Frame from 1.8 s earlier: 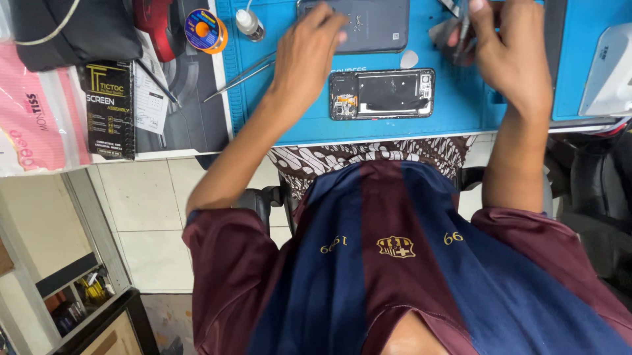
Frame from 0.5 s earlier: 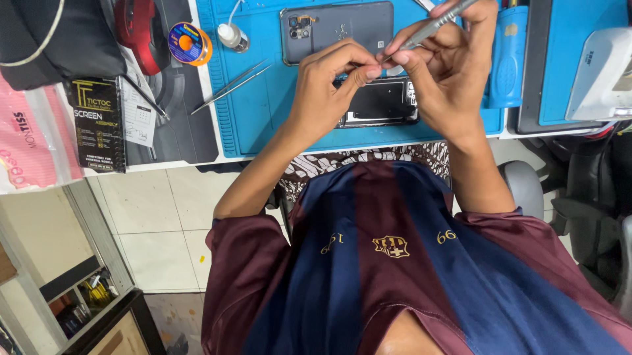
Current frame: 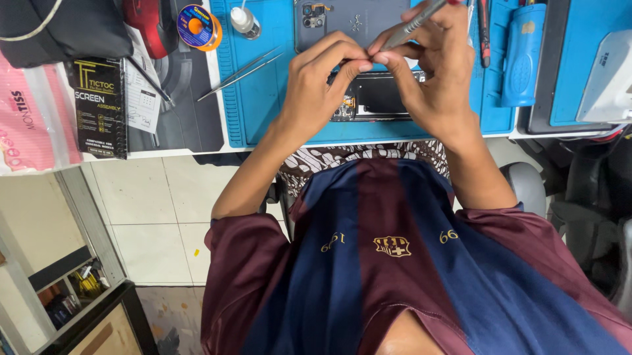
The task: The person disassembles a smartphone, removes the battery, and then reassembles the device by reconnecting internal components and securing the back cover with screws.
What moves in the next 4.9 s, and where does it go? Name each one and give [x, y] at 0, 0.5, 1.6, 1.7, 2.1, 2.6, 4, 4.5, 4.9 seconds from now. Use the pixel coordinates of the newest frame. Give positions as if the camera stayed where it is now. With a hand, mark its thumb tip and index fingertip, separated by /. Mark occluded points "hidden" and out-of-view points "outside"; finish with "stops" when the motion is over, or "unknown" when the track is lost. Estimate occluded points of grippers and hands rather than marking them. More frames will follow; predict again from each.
silver precision screwdriver with red cap: [410, 28] [377, 40] [360, 57] [360, 55] [345, 70] [346, 78] [348, 73] [353, 56] [345, 62]
left hand: [370, 62]/[361, 57] [353, 67]/[348, 63] [342, 88]/[337, 66] [346, 90]/[335, 69] [346, 91]/[335, 66] [346, 94]/[333, 73] [347, 21]/[341, 17] [329, 31]/[329, 24] [325, 53]/[322, 51]
right hand: [382, 49]/[423, 9] [363, 58]/outside [353, 69]/[364, 25] [356, 68]/[364, 27] [339, 70]/[339, 45] [350, 77]/[347, 61] [345, 68]/[349, 47] [348, 64]/[352, 38] [349, 62]/[349, 38]

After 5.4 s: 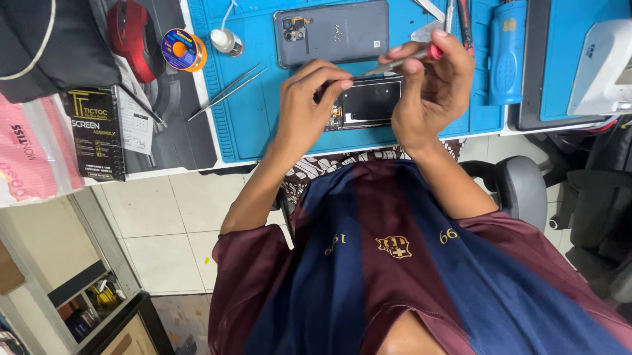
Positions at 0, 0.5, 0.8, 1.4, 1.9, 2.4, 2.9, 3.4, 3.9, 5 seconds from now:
silver precision screwdriver with red cap: [397, 64] [434, 57] [464, 51] [454, 54] [447, 53] [444, 54] [450, 51] [435, 58] [436, 58] [453, 52]
left hand: [349, 82]/[347, 77] [375, 79]/[374, 74] [411, 76]/[407, 69] [414, 76]/[418, 68] [410, 85]/[411, 66] [409, 85]/[409, 68] [408, 93]/[410, 64] [391, 128]/[385, 72] [387, 131]/[377, 72] [384, 131]/[375, 75]
right hand: [407, 63]/[435, 32] [443, 57]/[478, 23] [460, 52]/[501, 20] [449, 53]/[475, 25] [440, 48]/[460, 21] [438, 51]/[454, 22] [443, 50]/[465, 20] [434, 58]/[443, 34] [420, 67]/[446, 35] [444, 49]/[472, 19]

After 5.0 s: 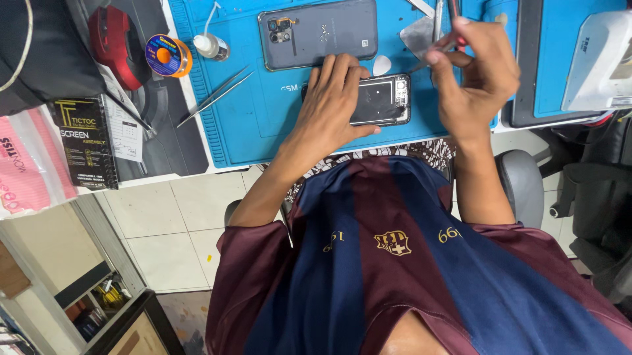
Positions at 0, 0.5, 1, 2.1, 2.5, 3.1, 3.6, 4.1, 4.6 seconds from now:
silver precision screwdriver with red cap: [439, 53] [484, 57] [463, 70] [434, 76] [428, 70] [426, 60] [429, 58] [413, 52] [412, 91]
opened black smartphone body: [357, 103] [358, 103] [358, 100] [358, 101] [356, 105] [357, 105] [357, 107] [357, 108] [368, 116]
left hand: [375, 133]/[363, 77] [375, 134]/[364, 78] [376, 132]/[365, 75] [377, 132]/[364, 76] [375, 132]/[363, 74] [376, 132]/[362, 78] [364, 137]/[362, 82] [362, 137]/[363, 61] [368, 138]/[366, 41]
right hand: [431, 50]/[457, 20] [483, 56]/[542, 25] [463, 71]/[506, 49] [432, 74]/[437, 61] [412, 71]/[427, 54] [419, 65]/[431, 36] [419, 52]/[430, 33] [387, 129]/[391, 57] [386, 141]/[380, 41]

